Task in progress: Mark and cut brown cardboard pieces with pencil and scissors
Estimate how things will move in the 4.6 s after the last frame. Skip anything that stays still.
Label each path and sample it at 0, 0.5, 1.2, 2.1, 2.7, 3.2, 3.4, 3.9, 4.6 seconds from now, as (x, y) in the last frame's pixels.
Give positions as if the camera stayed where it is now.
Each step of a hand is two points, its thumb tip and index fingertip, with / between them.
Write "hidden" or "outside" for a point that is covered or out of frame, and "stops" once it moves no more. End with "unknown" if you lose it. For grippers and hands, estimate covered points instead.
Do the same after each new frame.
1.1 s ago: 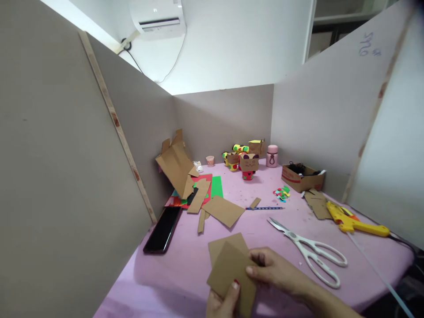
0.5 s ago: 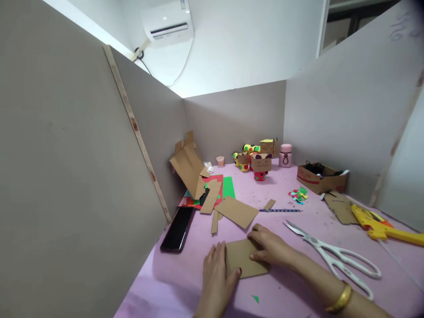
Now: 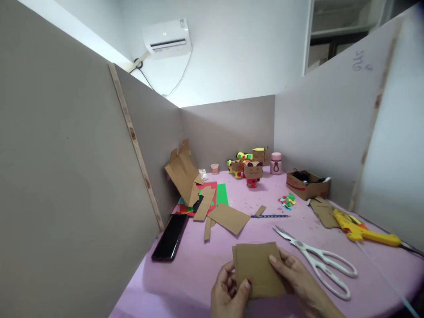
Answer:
smaller brown cardboard piece: (258, 269) (293, 291) (282, 275) (265, 288) (269, 287) (224, 269) (253, 282) (269, 276) (284, 286)
larger brown cardboard piece: (255, 272) (295, 294) (317, 289) (318, 308) (294, 271) (297, 278) (300, 294) (283, 273) (287, 283)
left hand: (248, 277)/(241, 263) (275, 277)/(276, 271) (272, 268)/(257, 246) (252, 261)/(249, 249) (253, 272)/(249, 258) (217, 264)/(212, 251) (241, 267)/(238, 254) (257, 269)/(256, 259) (268, 282)/(259, 264)
right hand: (271, 254)/(263, 254) (311, 280)/(296, 264) (338, 294)/(322, 293) (317, 267)/(316, 279) (325, 287)/(315, 297) (323, 268)/(316, 274) (314, 274)/(308, 282) (300, 268)/(286, 259) (302, 282)/(295, 280)

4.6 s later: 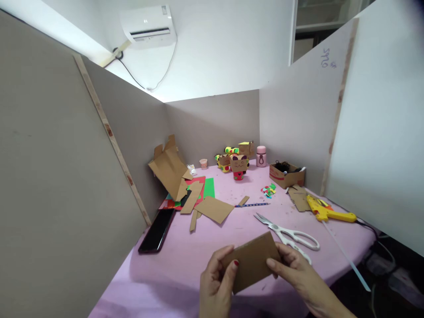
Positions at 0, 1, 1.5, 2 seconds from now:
smaller brown cardboard piece: (250, 263) (254, 275) (256, 278) (245, 273)
larger brown cardboard piece: (253, 261) (257, 266) (261, 270) (267, 266)
right hand: (266, 258)/(262, 257) (274, 261)/(271, 271) (275, 258)/(279, 277) (277, 255)/(282, 274)

